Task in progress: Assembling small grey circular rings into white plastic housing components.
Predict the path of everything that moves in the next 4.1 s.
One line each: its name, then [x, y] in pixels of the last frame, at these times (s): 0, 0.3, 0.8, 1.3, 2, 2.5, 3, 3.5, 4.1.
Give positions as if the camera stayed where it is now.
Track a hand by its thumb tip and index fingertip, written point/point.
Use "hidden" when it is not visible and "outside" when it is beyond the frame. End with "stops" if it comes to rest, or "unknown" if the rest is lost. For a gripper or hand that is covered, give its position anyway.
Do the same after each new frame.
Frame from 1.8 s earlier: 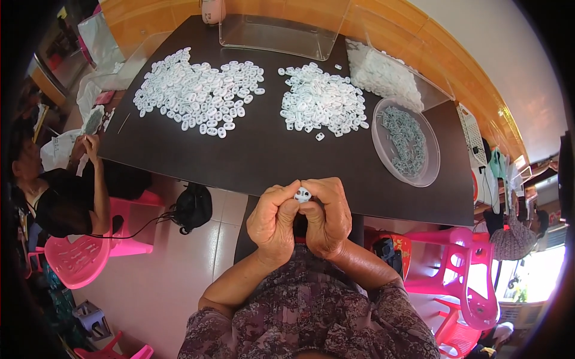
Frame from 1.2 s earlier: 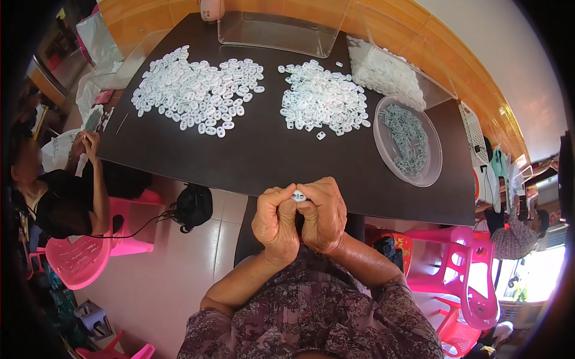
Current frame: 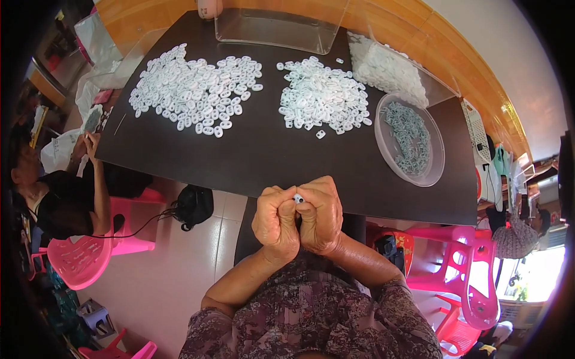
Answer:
white plastic housing assembly: [298, 198] [345, 171] [429, 51] hidden hidden hidden hidden hidden hidden
white plastic housing base: [321, 134] [321, 134] hidden hidden [310, 175] [317, 177] [313, 184] [308, 189] [301, 187]
left hand: [293, 202]/[291, 191] [314, 157]/[321, 144] [313, 135]/[315, 134] [318, 156]/[328, 151] [312, 172]/[311, 166] [318, 176]/[319, 170] [314, 185]/[316, 174] [308, 190]/[310, 181] [301, 189]/[302, 166]
right hand: [295, 199]/[300, 190] [347, 177]/[354, 169] [432, 51]/[434, 47] [393, 133]/[393, 134] [390, 135]/[392, 135] [368, 167]/[365, 161] [327, 183]/[328, 174] [320, 190]/[320, 179] [312, 192]/[310, 180]

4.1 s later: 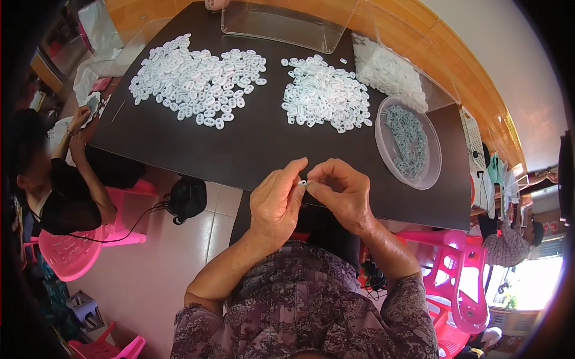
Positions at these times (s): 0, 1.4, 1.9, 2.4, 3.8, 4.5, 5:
white plastic housing base: [302, 183] [296, 178] [287, 169] [282, 165] [282, 166] [298, 178] [300, 180]
small grey ring insert: hidden hidden [293, 167] [289, 163] [288, 164] [305, 176] [306, 178]
white plastic housing cover: hidden hidden hidden hidden [301, 135] [299, 152] [305, 164]
left hand: [301, 185]/[305, 161] [298, 182]/[291, 160] [288, 172]/[282, 152] [284, 168]/[278, 150] [282, 168]/[277, 152] [297, 178]/[299, 167] [301, 181]/[301, 170]
right hand: [312, 188]/[311, 177] [306, 178]/[307, 178] [308, 157]/[306, 150] [318, 123]/[308, 116] [305, 139]/[303, 131] [307, 147]/[305, 144] [315, 163]/[312, 158]

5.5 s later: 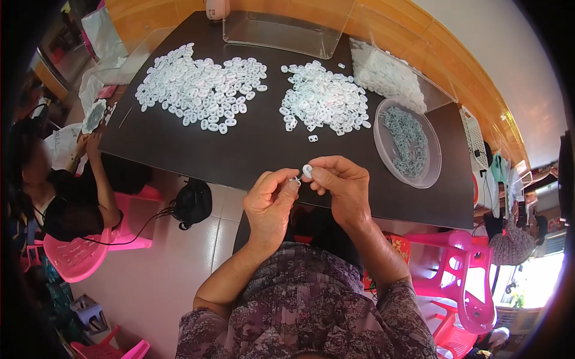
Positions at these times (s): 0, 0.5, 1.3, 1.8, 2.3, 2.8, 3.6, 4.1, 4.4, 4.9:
white plastic housing cover: [307, 171] [303, 173] [301, 174] [299, 175] [297, 176] [299, 176] [296, 180] stops
right hand: [316, 170]/[312, 164] [311, 173]/[309, 166] [310, 176]/[306, 168] [308, 174]/[303, 169] [304, 178]/[303, 174] [307, 179]/[307, 173] [300, 188]/[300, 176] [301, 192]/[303, 175] stops

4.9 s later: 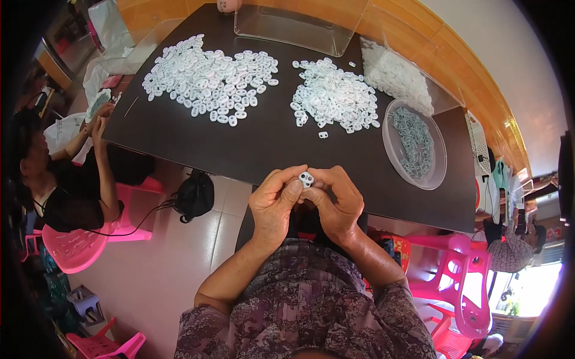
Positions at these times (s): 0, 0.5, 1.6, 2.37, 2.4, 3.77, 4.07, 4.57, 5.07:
white plastic housing base: [306, 183] [302, 184] [298, 188] [341, 174] [350, 170] hidden hidden hidden hidden
white plastic housing cover: [306, 179] [302, 182] [298, 188] [341, 174] [350, 170] hidden hidden hidden hidden
white plastic housing base: [323, 135] [323, 135] [323, 135] [323, 135] [323, 135] [324, 154] [321, 163] [322, 184] [321, 187]
left hand: [300, 183]/[304, 168] [295, 183]/[300, 173] [291, 192]/[293, 180] [302, 162]/[304, 154] [302, 155]/[304, 146] [323, 153]/[323, 152] [321, 160]/[323, 155] [322, 182]/[321, 178] [322, 184]/[320, 181]
right hand: [310, 190]/[310, 173] [305, 188]/[307, 175] [295, 192]/[304, 180] [343, 176]/[348, 171] [351, 173]/[357, 167] [400, 131]/[397, 128] [401, 137]/[398, 135] [394, 139]/[392, 136] [394, 142]/[394, 141]

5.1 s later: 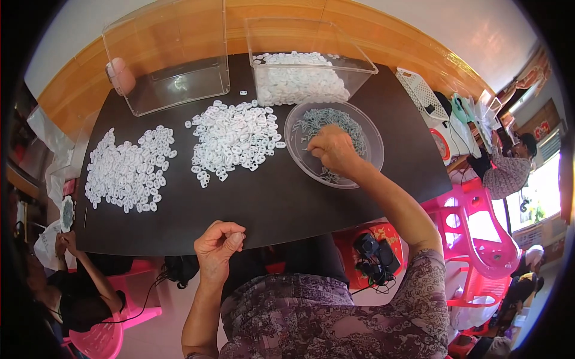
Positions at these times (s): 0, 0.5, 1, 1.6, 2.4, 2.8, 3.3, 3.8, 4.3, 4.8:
white plastic housing base: [243, 235] [244, 236] [243, 228] [235, 229] [224, 240] [222, 240] [217, 237] [220, 237] [213, 233] [209, 233]
small grey ring insert: hidden hidden hidden [259, 209] [227, 239] [224, 239] [219, 236] [219, 233] [219, 230] [215, 234]
left hand: [241, 233]/[241, 230] [242, 233]/[242, 229] [239, 227]/[240, 223] [235, 230]/[236, 221] [222, 241]/[226, 235] [221, 240]/[223, 238] [215, 239]/[219, 233] [220, 239]/[218, 233] [212, 237]/[210, 227] [208, 235]/[204, 218]
right hand: [315, 149]/[314, 149] [310, 149]/[307, 146] [317, 146]/[314, 143] [268, 208]/[265, 205] [231, 238]/[229, 230] [227, 238]/[227, 233] [224, 235]/[221, 230] [226, 234]/[224, 234] [230, 230]/[226, 218] [231, 232]/[225, 218]

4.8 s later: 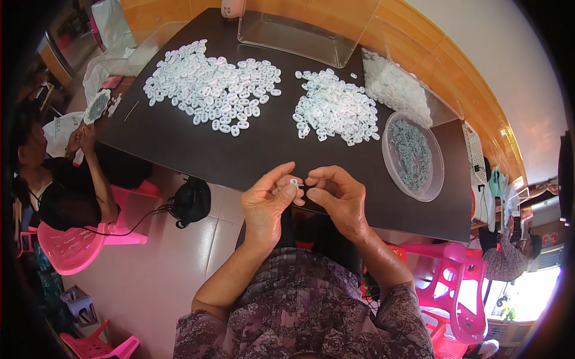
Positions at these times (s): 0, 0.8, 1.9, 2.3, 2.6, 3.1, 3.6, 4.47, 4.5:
white plastic housing cover: hidden hidden [303, 138] [314, 164] [311, 173] [307, 179] stops
left hand: [295, 184]/[295, 167] [289, 179]/[290, 172] [288, 179]/[291, 173] [299, 180]/[301, 173] [304, 184]/[306, 176] [303, 187]/[302, 174] stops
right hand: [313, 191]/[314, 175] [326, 135]/[316, 130] [307, 143]/[307, 135] [320, 168]/[313, 157] [320, 176]/[313, 165] [314, 182]/[308, 172] [313, 185]/[307, 168] [313, 179]/[312, 170] [313, 179]/[312, 170]

